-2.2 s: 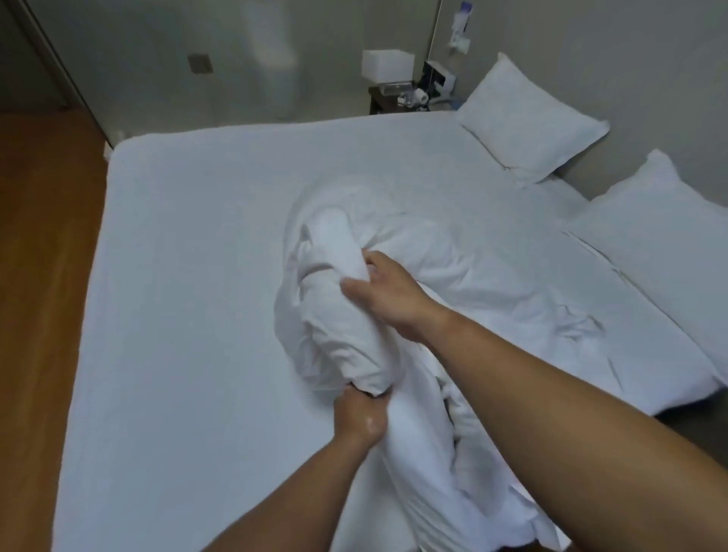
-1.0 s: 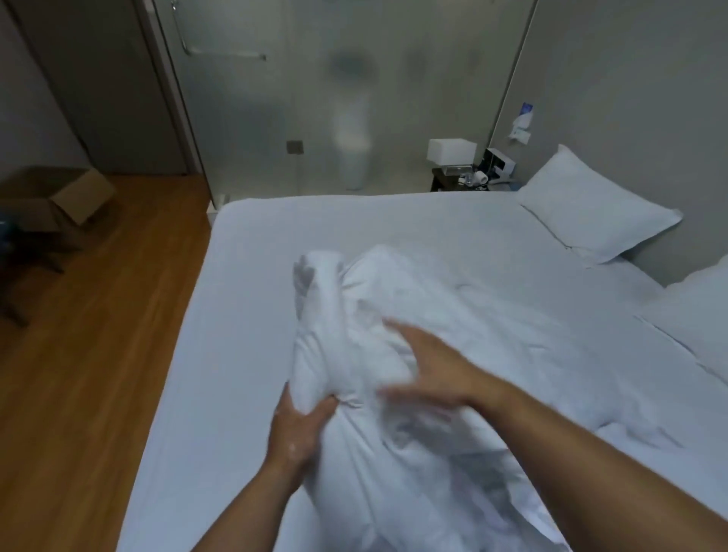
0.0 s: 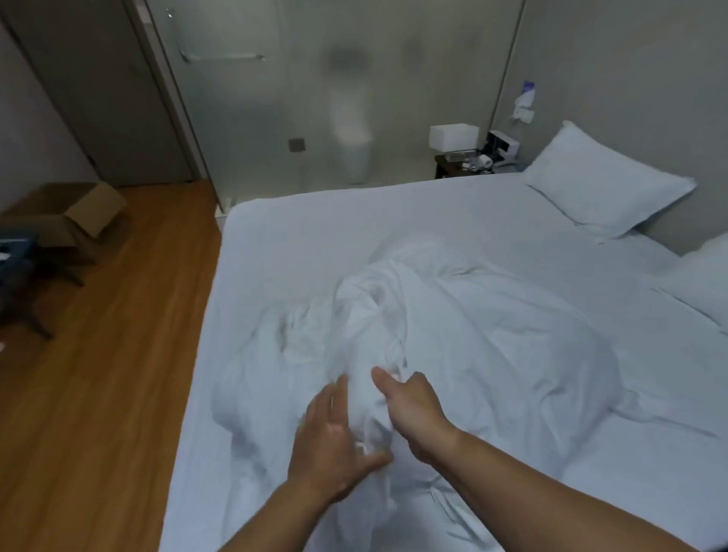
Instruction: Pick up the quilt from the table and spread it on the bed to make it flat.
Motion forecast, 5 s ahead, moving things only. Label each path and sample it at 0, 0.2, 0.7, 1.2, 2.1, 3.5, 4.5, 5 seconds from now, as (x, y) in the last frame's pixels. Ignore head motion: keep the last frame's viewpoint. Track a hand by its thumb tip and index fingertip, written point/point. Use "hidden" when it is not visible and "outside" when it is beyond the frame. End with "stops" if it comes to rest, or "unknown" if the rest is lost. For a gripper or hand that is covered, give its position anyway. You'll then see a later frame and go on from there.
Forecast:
white quilt: (415, 370) (427, 385) (536, 365) outside outside outside (637, 366) (596, 367)
left hand: (391, 448)/(347, 378) (411, 365)/(410, 327) (676, 328)/(651, 289) outside outside outside (637, 466)/(625, 438) (522, 406)/(513, 396)
right hand: (377, 365)/(384, 382) (445, 308)/(435, 307) (593, 433)/(580, 427) outside outside outside (656, 473)/(640, 435) (606, 451)/(602, 441)

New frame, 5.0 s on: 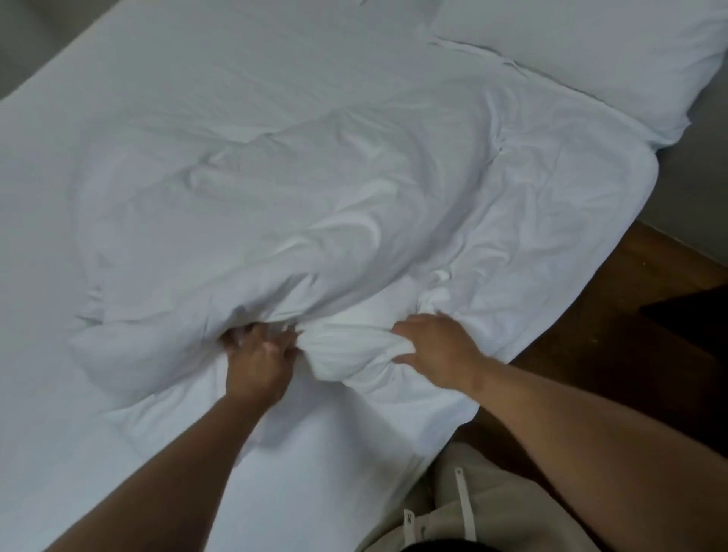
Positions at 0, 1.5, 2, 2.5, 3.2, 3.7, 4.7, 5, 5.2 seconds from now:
white quilt: (358, 245) (414, 144) (393, 179) (378, 206) (322, 280) (365, 238) outside (244, 468) (271, 420)
left hand: (298, 356)/(291, 341) (374, 67)/(359, 54) (367, 264)/(362, 225) (319, 290)/(301, 285) (164, 59)/(157, 8) (338, 345)/(333, 315) outside outside/(155, 506) outside/(210, 535)
right hand: (391, 355)/(391, 335) (453, 120)/(455, 114) (425, 262)/(427, 197) (443, 303)/(450, 300) (484, 185)/(506, 161) (372, 353)/(378, 310) outside (341, 523)/(352, 501) outside/(310, 544)

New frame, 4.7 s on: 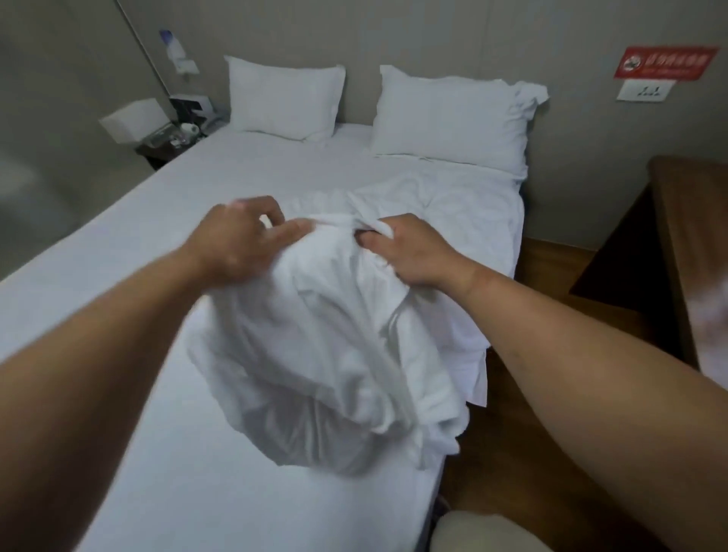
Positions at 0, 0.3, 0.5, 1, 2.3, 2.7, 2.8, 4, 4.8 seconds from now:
white quilt: (353, 319) (355, 321) (357, 315) (347, 344) (347, 395) (351, 374) (343, 377) (203, 445) (135, 424)
left hand: (310, 223)/(285, 233) (342, 428)/(298, 375) (357, 480)/(324, 434) (317, 474)/(293, 499) (318, 496)/(333, 490) (314, 514)/(314, 510) outside outside (95, 523)/(116, 516)
right hand: (356, 231)/(367, 254) (420, 321)/(421, 321) (414, 410)/(403, 378) (390, 490)/(392, 435) outside outside/(346, 490) outside/(334, 520) outside outside

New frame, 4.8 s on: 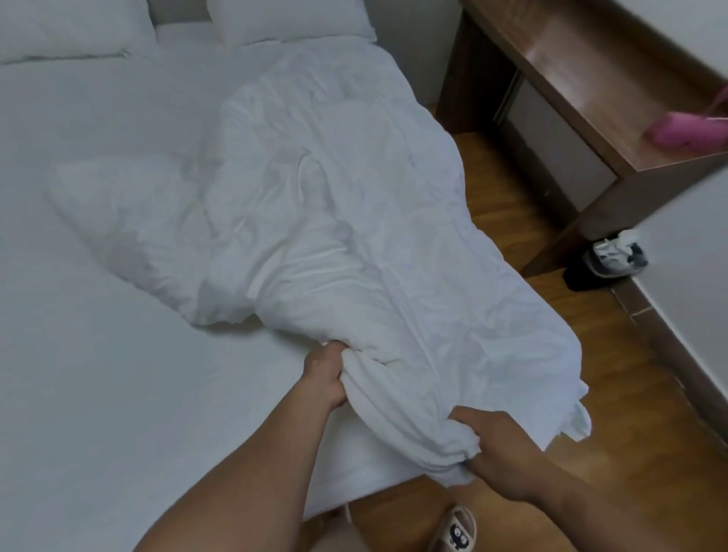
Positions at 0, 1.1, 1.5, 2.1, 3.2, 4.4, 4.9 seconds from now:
white quilt: (341, 250) (331, 336) (208, 328) (132, 373) (81, 325) outside outside
left hand: (358, 349)/(358, 346) (298, 469)/(292, 458) (148, 437)/(183, 442) (28, 536)/(41, 508) outside outside outside
right hand: (458, 443)/(455, 448) outside/(353, 535) outside/(168, 530) outside/(5, 545) outside/(60, 442) outside outside

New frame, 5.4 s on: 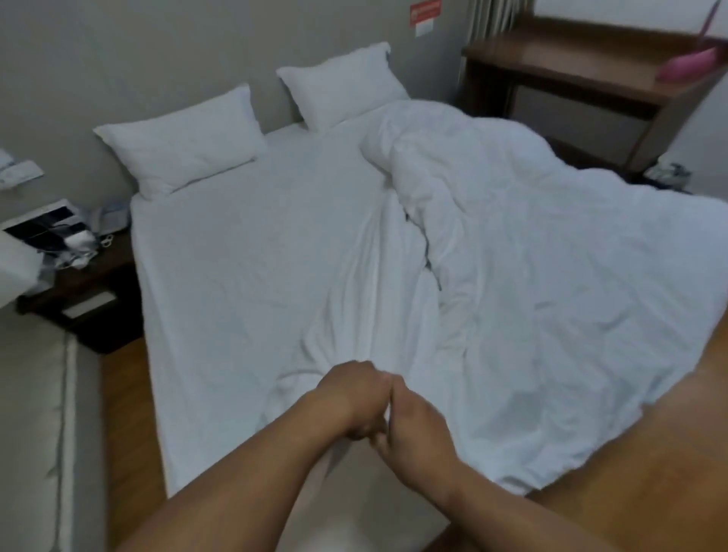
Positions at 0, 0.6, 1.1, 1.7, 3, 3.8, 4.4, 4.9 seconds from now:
white quilt: (483, 285) (449, 298) (345, 398) (380, 460) (359, 405) (339, 373) (315, 371) (285, 339)
left hand: (376, 412)/(375, 394) (314, 422)/(324, 405) outside outside (249, 425)/(257, 424) (246, 362)/(272, 360) (280, 328)/(291, 336) (158, 362)/(164, 360)
right hand: (371, 433)/(376, 388) (354, 440)/(376, 447) outside outside (234, 492)/(243, 482) (207, 410)/(235, 401) (248, 373)/(251, 379) (141, 409)/(147, 407)

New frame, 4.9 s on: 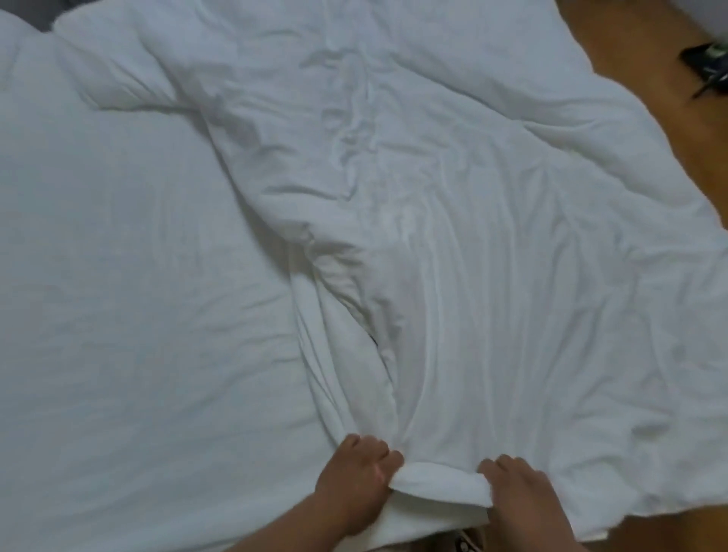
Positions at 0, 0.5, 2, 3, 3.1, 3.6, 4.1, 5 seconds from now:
white quilt: (466, 228) (401, 231) (265, 269) (320, 262) (301, 263) (110, 273) (92, 280) outside
left hand: (382, 499)/(383, 484) (305, 283)/(327, 269) (180, 358)/(197, 360) (227, 376)/(242, 375) (212, 376)/(223, 378) outside (15, 422)/(40, 429) outside
right hand: (490, 523)/(492, 507) (311, 359)/(329, 326) (220, 344)/(224, 344) (250, 418)/(295, 391) (230, 418)/(290, 383) (28, 472)/(63, 435) (22, 399)/(46, 403) outside

